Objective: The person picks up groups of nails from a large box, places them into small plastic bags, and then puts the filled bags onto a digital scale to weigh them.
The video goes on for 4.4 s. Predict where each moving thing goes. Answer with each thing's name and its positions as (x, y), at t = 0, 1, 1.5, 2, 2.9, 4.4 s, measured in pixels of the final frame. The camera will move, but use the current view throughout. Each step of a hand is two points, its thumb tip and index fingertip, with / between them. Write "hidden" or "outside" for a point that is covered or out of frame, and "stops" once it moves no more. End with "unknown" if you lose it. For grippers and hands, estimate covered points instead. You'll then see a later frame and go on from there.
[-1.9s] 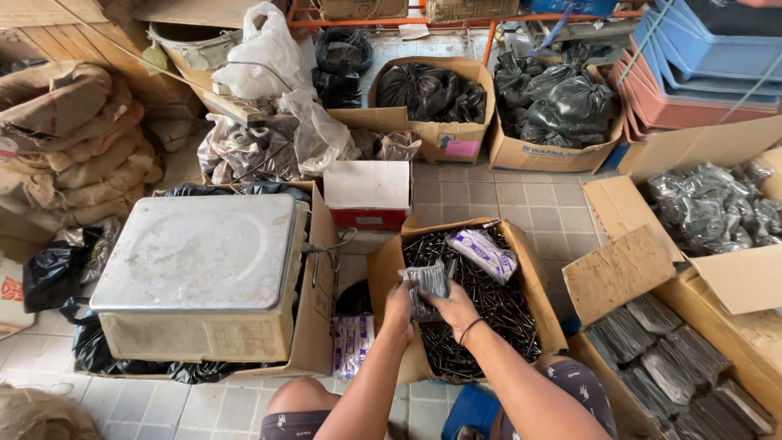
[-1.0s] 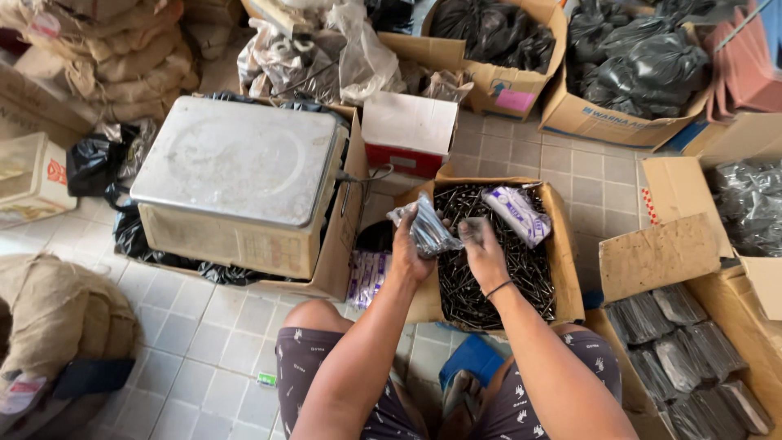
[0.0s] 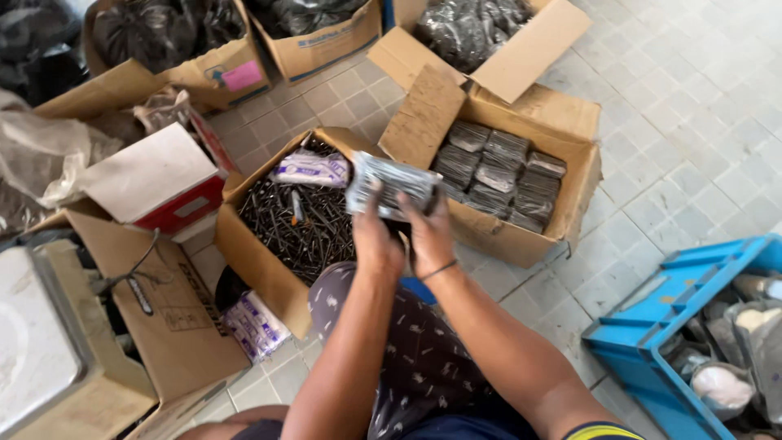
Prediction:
small clear bag filled with nails: (393, 188) (507, 167) (507, 168) (502, 155) stops
purple and white pack of plastic bags: (312, 170) (312, 170) (312, 170) (312, 170) (303, 174) (238, 240)
left hand: (377, 184)/(378, 185) (495, 199)/(479, 197) (509, 193)/(501, 192) (473, 153)/(477, 149) (274, 216)/(279, 215) (209, 236)/(232, 224)
right hand: (385, 197)/(413, 186) (515, 152)/(537, 163) (513, 169)/(530, 175) (474, 163)/(477, 161) (314, 190)/(315, 166) (259, 232)/(257, 226)

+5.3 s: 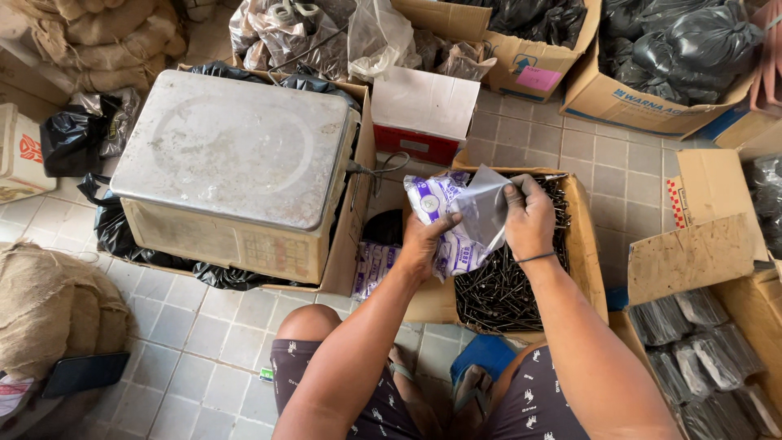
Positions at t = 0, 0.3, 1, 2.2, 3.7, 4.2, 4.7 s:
purple and white pack of plastic bags: (445, 224) (455, 229) (437, 228) (478, 200) (500, 198) stops
bunch of empty clear plastic bags: (484, 205) (501, 210) (483, 208) (555, 218) (495, 224) (491, 230) (485, 227)
left hand: (472, 220)/(454, 211) (485, 234)/(467, 220) (473, 224)/(454, 205) (497, 201)/(471, 188) (484, 221)/(481, 218) (507, 254)/(507, 242) (496, 235)/(486, 220)
right hand: (509, 192)/(501, 200) (540, 168)/(536, 175) (490, 180)/(502, 174) (592, 209)/(594, 210) (489, 239)/(496, 231) (517, 224)/(514, 217) (500, 232)/(505, 217)

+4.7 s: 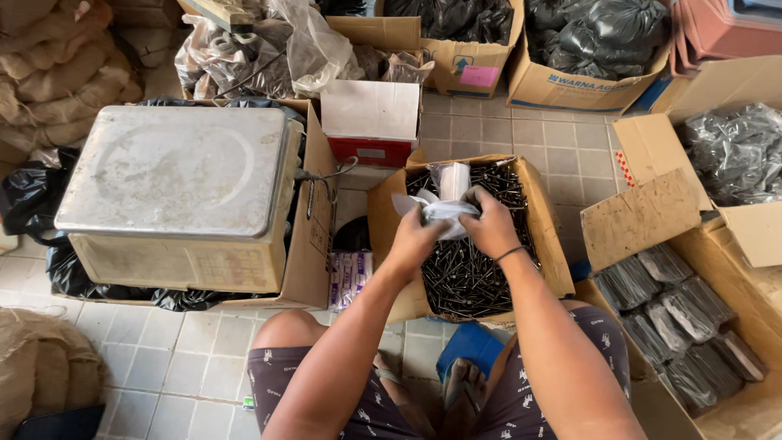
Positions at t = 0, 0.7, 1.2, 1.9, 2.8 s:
left hand: (452, 220)/(442, 209) (430, 221)/(440, 207) (443, 226)/(437, 224) (434, 232)/(436, 210) (430, 233)/(426, 215)
right hand: (458, 219)/(461, 203) (441, 232)/(455, 214) (459, 218)/(463, 213) (440, 233)/(456, 220) (457, 238)/(454, 224)

